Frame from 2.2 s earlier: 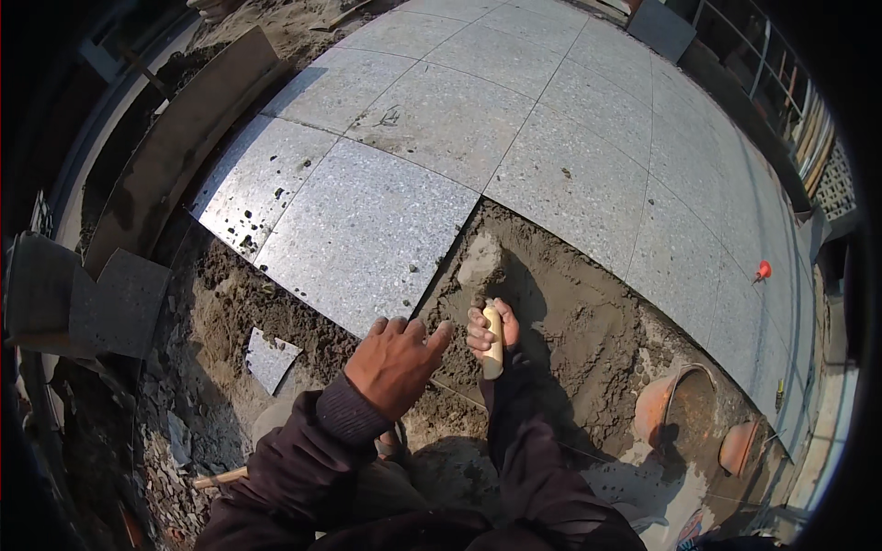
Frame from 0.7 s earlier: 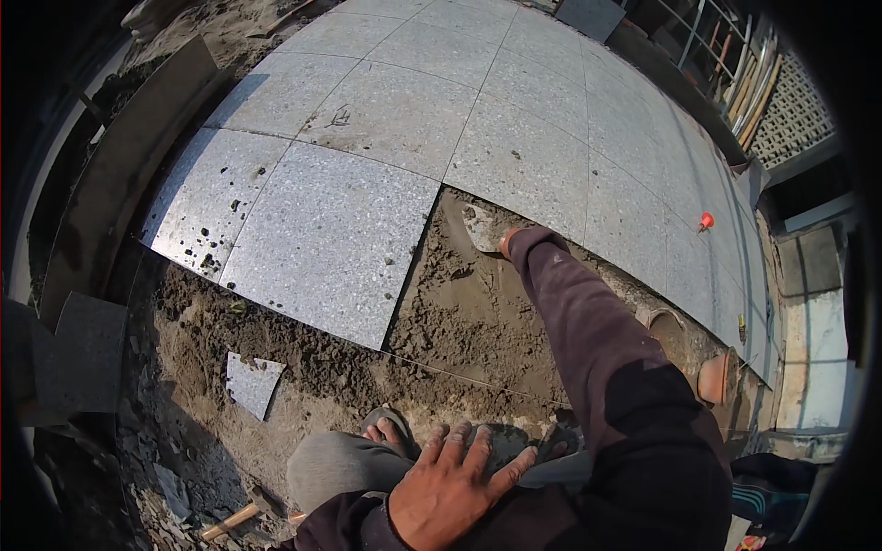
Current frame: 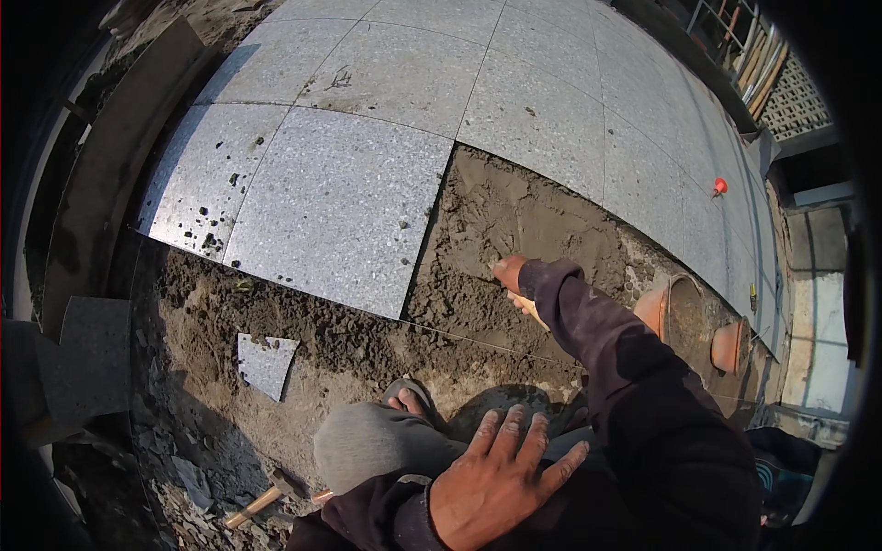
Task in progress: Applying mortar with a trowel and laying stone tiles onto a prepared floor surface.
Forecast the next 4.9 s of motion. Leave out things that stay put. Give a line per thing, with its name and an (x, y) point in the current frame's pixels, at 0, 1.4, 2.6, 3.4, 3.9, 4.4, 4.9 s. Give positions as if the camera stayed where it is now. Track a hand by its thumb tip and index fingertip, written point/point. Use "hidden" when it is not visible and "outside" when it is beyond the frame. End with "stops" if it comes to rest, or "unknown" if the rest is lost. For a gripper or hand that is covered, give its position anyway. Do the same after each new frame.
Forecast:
steel trowel with wooden handle: (496, 273) (671, 310) (681, 336) (576, 274) (547, 230) (508, 280) (520, 184)
left hand: (556, 494)/(598, 448) (574, 435)/(600, 401) (614, 367)/(617, 341) (482, 380)/(498, 363) (486, 368)/(498, 354) (464, 386)/(474, 379) (525, 424)/(543, 411)
right hand: (494, 265)/(498, 274) (681, 332)/(683, 331) (689, 358)/(691, 359) (582, 269)/(570, 278) (558, 247)/(566, 251) (494, 276)/(488, 280) (527, 209)/(533, 194)

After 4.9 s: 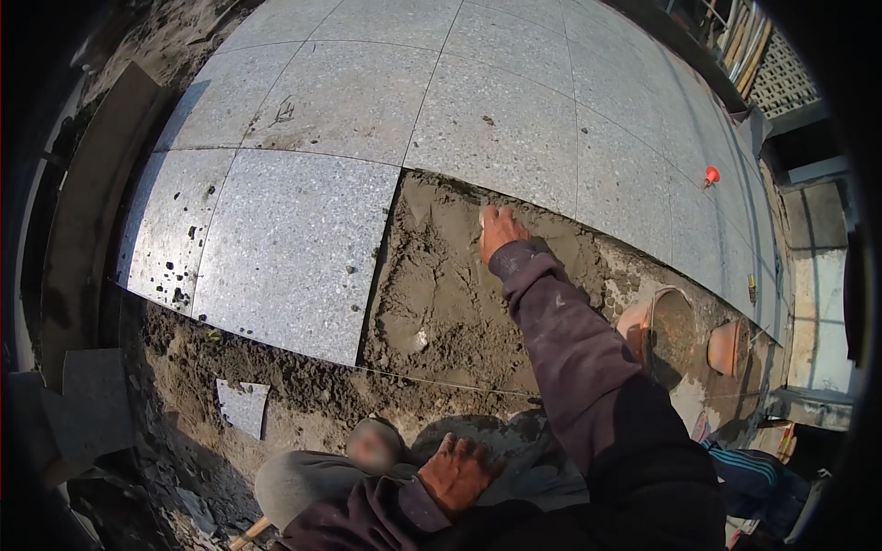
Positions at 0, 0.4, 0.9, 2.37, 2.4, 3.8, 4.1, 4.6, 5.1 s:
steel trowel with wooden handle: (480, 207) (547, 226) (530, 281) (699, 351) (696, 347) (677, 390) (692, 368) (608, 382) (546, 359)
large orange mortar bucket: (659, 335) (659, 335) (659, 335) (659, 335) (659, 335) (670, 356) (656, 323) stops
left hand: (482, 475)/(503, 460) (480, 470)/(506, 451) (496, 480)/(512, 464) (535, 461)/(553, 434) (550, 457)/(566, 427) (663, 389)/(660, 359) (632, 351)/(613, 329) (481, 388)/(489, 391) unknown
right hand: (489, 235)/(494, 216) (567, 257)/(565, 247) (537, 270)/(529, 282) (703, 374)/(705, 370) (707, 372)/(708, 369) (673, 394)/(673, 400) (692, 384)/(688, 391) (605, 406)/(606, 385) (566, 362)/(572, 352)

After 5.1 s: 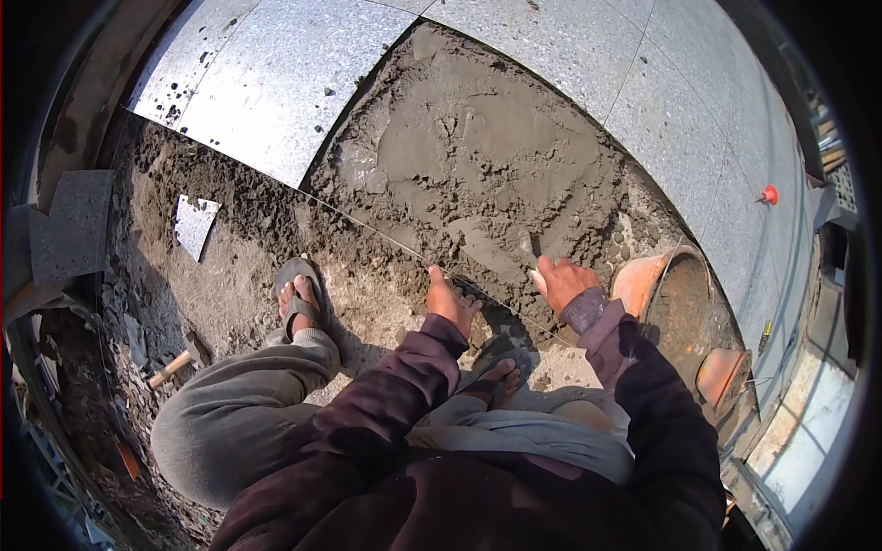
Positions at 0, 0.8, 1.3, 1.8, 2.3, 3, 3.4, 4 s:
steel trowel with wooden handle: (517, 262) (542, 308) (517, 287) (517, 299) (582, 339) (654, 330) (665, 357) (572, 272)
right hand: (539, 276)/(551, 268) (561, 333)/(572, 324) (551, 315)/(558, 304) (542, 322)/(550, 308) (597, 370)/(606, 360) (651, 360)/(652, 357) (656, 377)/(661, 368) (587, 311)/(594, 314)

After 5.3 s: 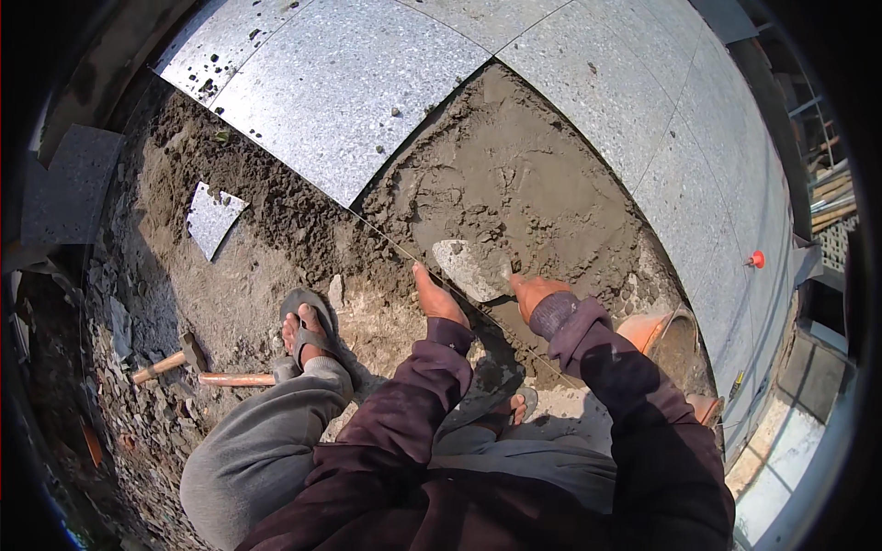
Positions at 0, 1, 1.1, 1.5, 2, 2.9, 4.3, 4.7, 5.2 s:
steel trowel with wooden handle: (485, 274) (496, 264) (536, 266) (487, 248) (564, 287) (634, 369) (553, 518) (602, 456) (620, 252)
white bucket of dry cement: (569, 467) (569, 467) (569, 467) (569, 467) (569, 467) (569, 467) (584, 495) (587, 486) (587, 486)
left hand: (415, 263)/(432, 251) (341, 250)/(342, 247) (342, 241)/(342, 238) (393, 197)/(377, 181) (432, 145)/(422, 137) (587, 219)/(575, 181) (549, 474)/(565, 450) (517, 386)/(525, 380) (448, 448)/(493, 426)
right hand: (528, 298)/(522, 285) (534, 295)/(530, 276) (561, 306)/(560, 287) (505, 287)/(507, 269) (552, 322)/(565, 316) (625, 406)/(631, 402) (536, 530)/(526, 530) (585, 486)/(583, 487) (611, 277)/(623, 277)

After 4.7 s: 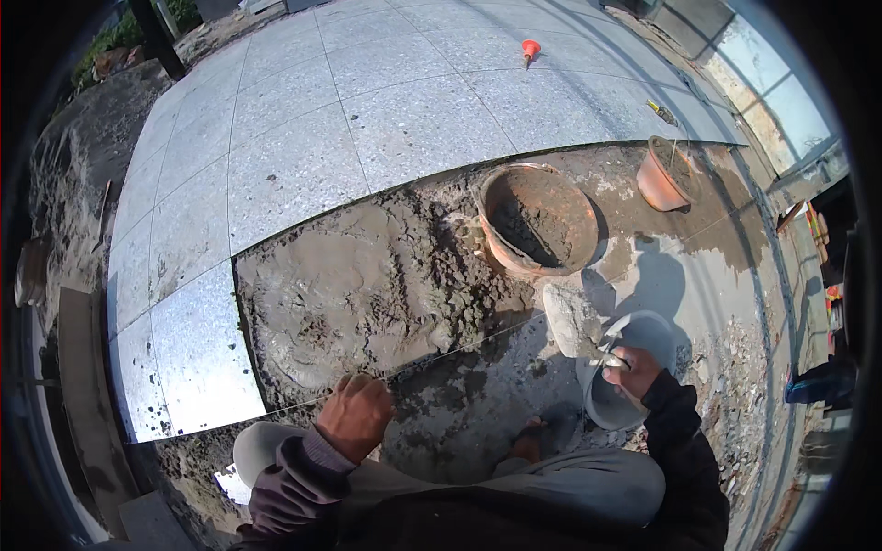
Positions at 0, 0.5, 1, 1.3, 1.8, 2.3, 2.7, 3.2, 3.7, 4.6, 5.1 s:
steel trowel with wooden handle: (587, 336) (396, 233) (280, 272) (278, 303) (350, 324) (363, 332) (376, 232) (665, 338) (619, 370) (392, 222) (284, 252)
left hand: (390, 411)/(386, 403) (357, 494)/(357, 459) (337, 516)/(333, 482) (344, 525)/(343, 491) (346, 525)/(351, 492) (333, 510)/(340, 474) (312, 516)/(320, 480) (321, 452)/(319, 422) (299, 412)/(296, 380) (348, 503)/(355, 470) (285, 523)/(277, 492)
right hand: (607, 371)/(612, 372) (408, 254)/(425, 235) (293, 284)/(306, 273) (297, 316)/(304, 294) (379, 330)/(382, 314) (397, 340)/(403, 323) (399, 234)/(403, 226) (684, 377)/(693, 366) (631, 403)/(630, 409) (411, 242)/(426, 222) (297, 260)/(307, 238)

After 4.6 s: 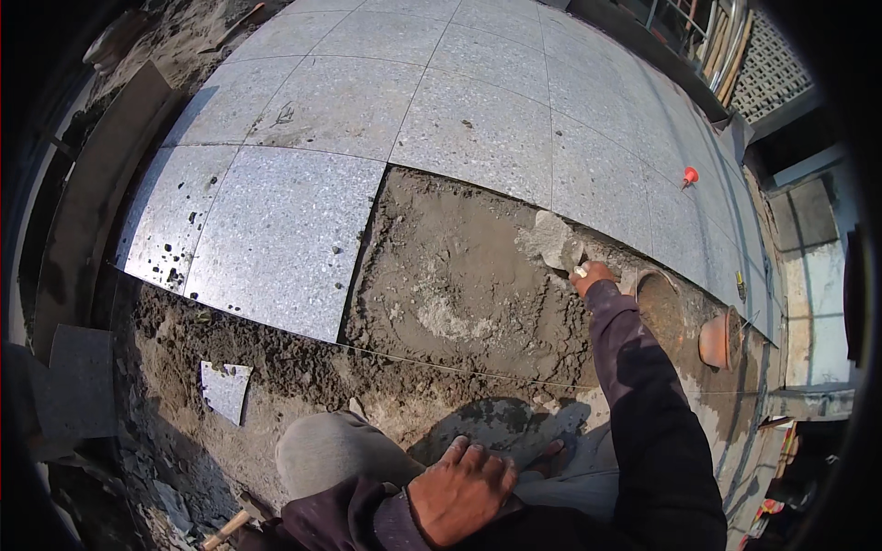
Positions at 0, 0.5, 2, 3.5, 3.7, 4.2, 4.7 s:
steel trowel with wooden handle: (562, 249) (461, 202) (496, 250) (638, 332) (638, 335) (624, 299) (449, 196)
left hand: (495, 490)/(519, 460) (457, 504)/(483, 468) (477, 484)/(523, 452) (490, 470)/(498, 436) (508, 476)/(519, 441) (486, 465)/(514, 429) (436, 484)/(460, 448)
right hand: (570, 277)/(585, 269) (473, 219)/(490, 207) (526, 279)/(533, 266) (649, 346)/(648, 341) (654, 354)/(654, 343) (649, 320)/(645, 318) (469, 224)/(474, 216)

